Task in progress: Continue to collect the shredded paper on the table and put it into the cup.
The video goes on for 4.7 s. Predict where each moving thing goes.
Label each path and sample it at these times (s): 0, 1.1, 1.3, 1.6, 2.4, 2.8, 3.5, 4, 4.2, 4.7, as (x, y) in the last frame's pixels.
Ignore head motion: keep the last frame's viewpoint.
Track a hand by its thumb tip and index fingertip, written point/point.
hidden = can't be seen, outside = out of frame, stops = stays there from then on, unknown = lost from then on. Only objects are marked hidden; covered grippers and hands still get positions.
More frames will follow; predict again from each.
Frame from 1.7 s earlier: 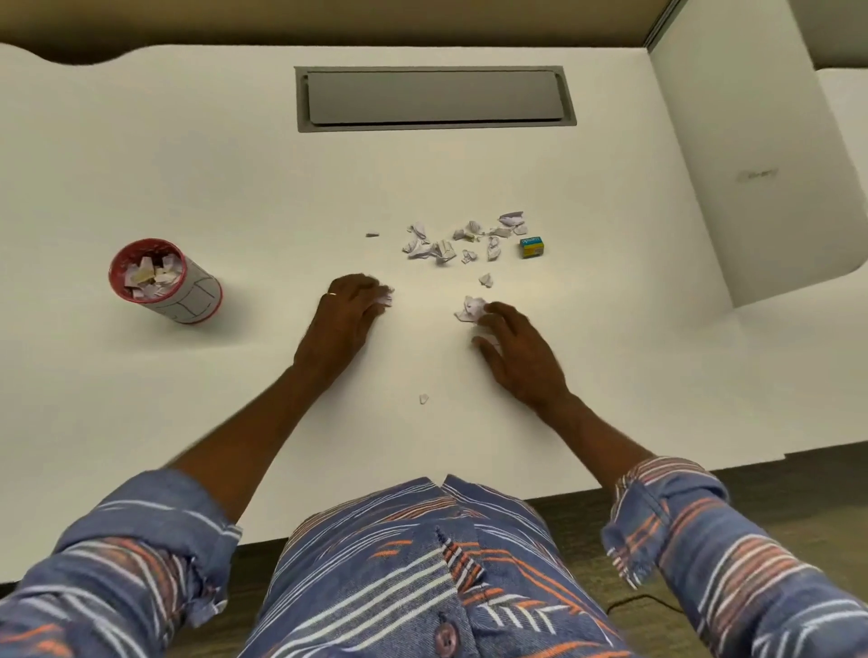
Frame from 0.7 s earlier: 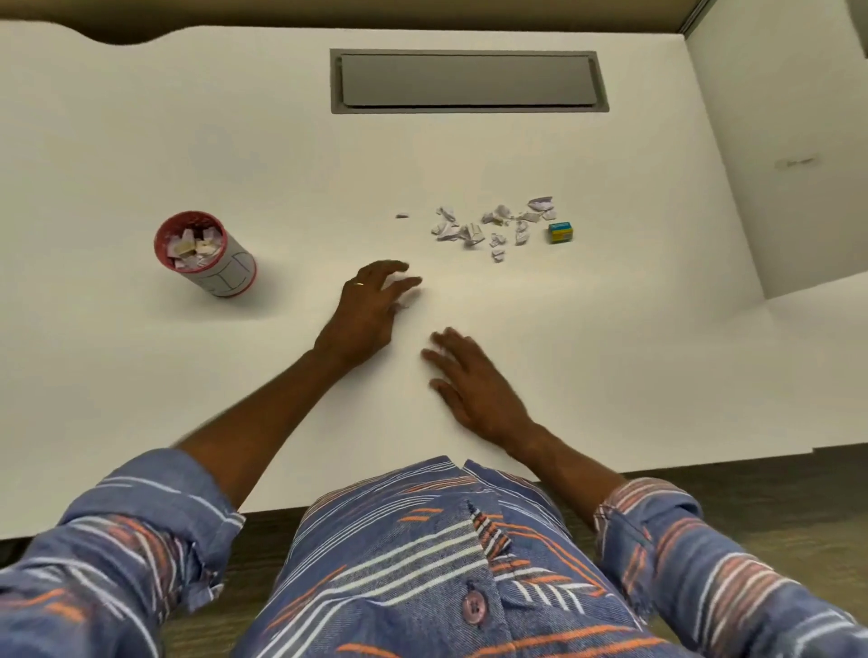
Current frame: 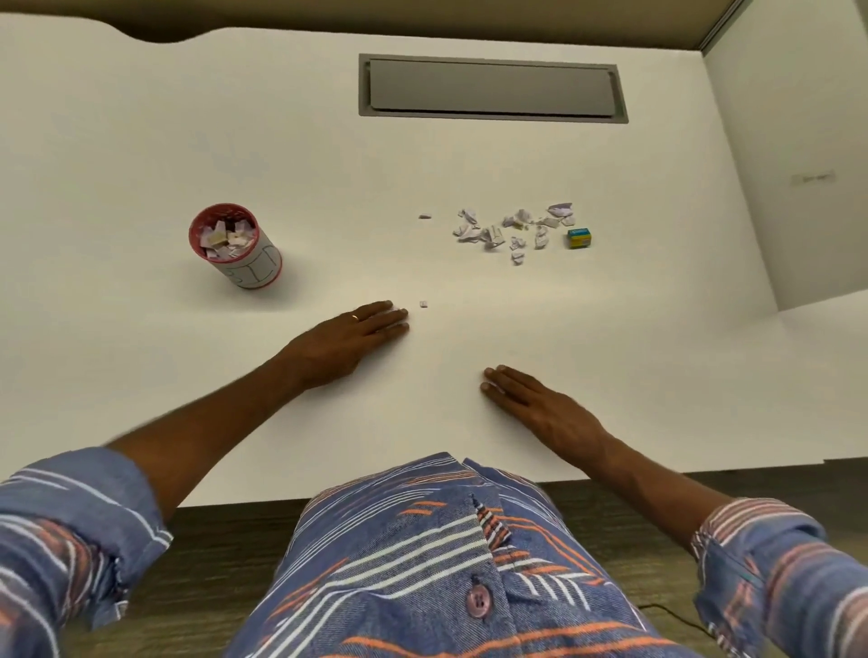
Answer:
bunch of white paper scraps: hidden (269, 228) (226, 223) (219, 229) hidden hidden hidden hidden hidden hidden
bunch of white paper scraps: hidden (496, 317) (487, 315) (458, 300) hidden hidden hidden hidden hidden hidden
bunch of white paper scraps: (523, 232) (523, 232) (523, 232) (523, 232) (523, 232) (523, 232) (523, 232) (523, 232) (523, 232) (511, 294)
left hand: (357, 337)/(401, 321) (258, 228)/(274, 212) (203, 216)/(223, 208) (205, 235)/(220, 208) (172, 210)/(182, 186) (211, 226)/(229, 215) (231, 232)/(241, 229) (388, 239)/(394, 226) (430, 263)/(435, 224) (470, 258)/(478, 238)
right hand: (530, 408)/(488, 379) (496, 326)/(497, 315) (487, 322)/(490, 312) (460, 308)/(460, 298) (213, 194)/(206, 216) (280, 208)/(275, 199) (490, 393)/(497, 360) (480, 319)/(504, 282) (483, 271)/(503, 234) (515, 308)/(516, 290)

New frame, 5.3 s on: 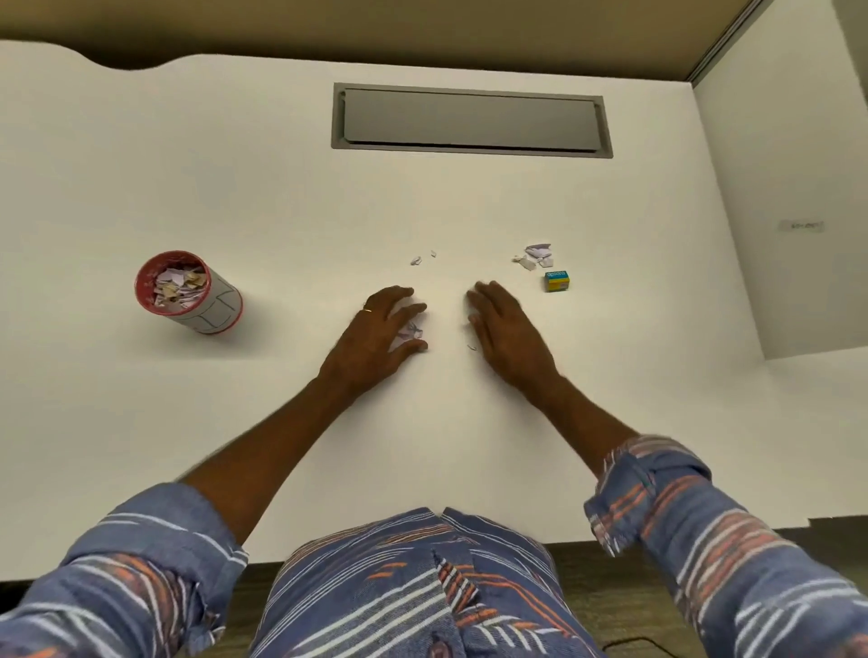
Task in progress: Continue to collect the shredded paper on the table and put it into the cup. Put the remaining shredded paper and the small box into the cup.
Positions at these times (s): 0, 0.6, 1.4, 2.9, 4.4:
bunch of white paper scraps: (410, 330) (413, 338) hidden (156, 282) hidden
bunch of white paper scraps: (477, 352) (468, 366) (477, 376) (209, 260) hidden
left hand: (422, 343)/(420, 307) (403, 355)/(417, 338) (367, 354)/(383, 351) (139, 258)/(160, 248) (152, 281)/(182, 265)
right hand: (477, 318)/(476, 295) (466, 388)/(455, 353) (480, 400)/(473, 392) (200, 269)/(202, 258) (383, 351)/(374, 335)

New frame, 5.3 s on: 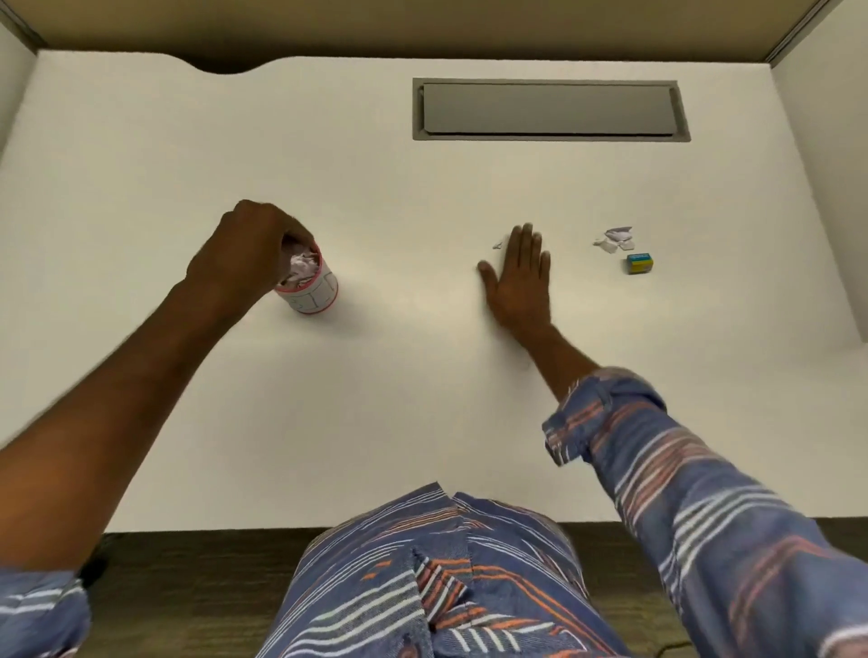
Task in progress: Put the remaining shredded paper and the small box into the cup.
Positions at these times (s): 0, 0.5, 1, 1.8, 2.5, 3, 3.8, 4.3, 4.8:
bunch of white paper scraps: (617, 239) (617, 239) hidden hidden (303, 262) hidden hidden hidden hidden
small pinch of white paper scraps: (500, 244) hidden hidden hidden (518, 314) (329, 260) hidden hidden hidden
left hand: (289, 247)/(311, 241) (487, 236)/(499, 228) (603, 254)/(644, 216) (529, 302)/(539, 295) (307, 254)/(297, 186) (251, 225)/(249, 164) (300, 271)/(307, 259) (294, 244)/(310, 235) (347, 343)/(356, 302)
right hand: (484, 266)/(518, 236) (522, 377)/(516, 349) (645, 380)/(638, 358) (596, 348)/(586, 337) (520, 310)/(520, 305) (336, 257)/(329, 248) (594, 267)/(589, 243) (592, 284)/(600, 263) (494, 349)/(497, 329)

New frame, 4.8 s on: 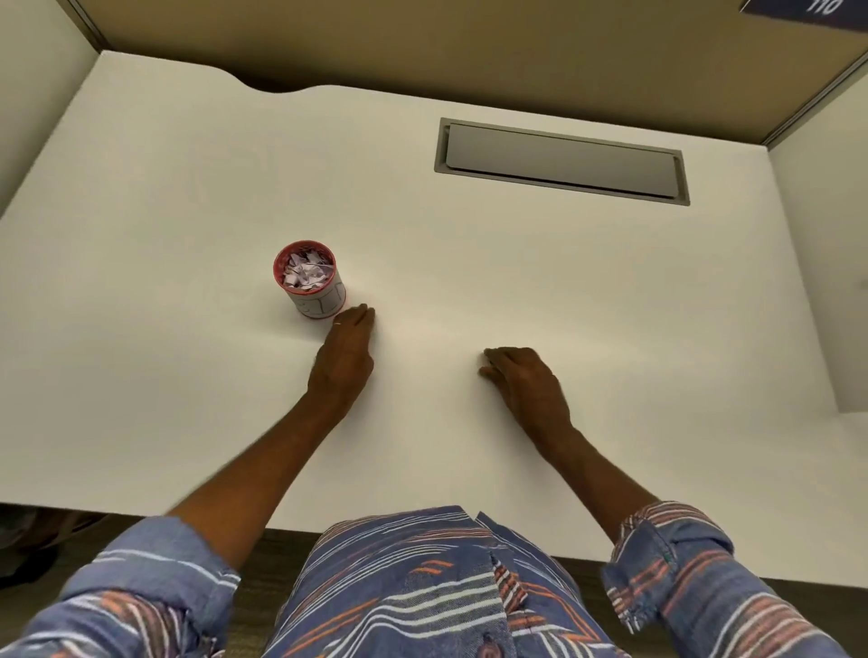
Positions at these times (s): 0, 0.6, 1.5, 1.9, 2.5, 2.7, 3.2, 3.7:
small blue and yellow box: hidden hidden (505, 407) (449, 354) (349, 261) (308, 250) hidden hidden
left hand: (348, 351)/(361, 314) (353, 340)/(344, 318) (359, 324)/(353, 315) (359, 331)/(357, 339) (287, 261)/(284, 260) (278, 254)/(287, 255) (291, 228)/(307, 223) (315, 264)/(323, 264)
right hand: (488, 374)/(493, 356) (513, 408)/(501, 378) (514, 425)/(501, 395) (512, 424)/(499, 395) (346, 275)/(360, 260) (318, 261)/(320, 246) (341, 243)/(329, 231) (494, 336)/(495, 332)

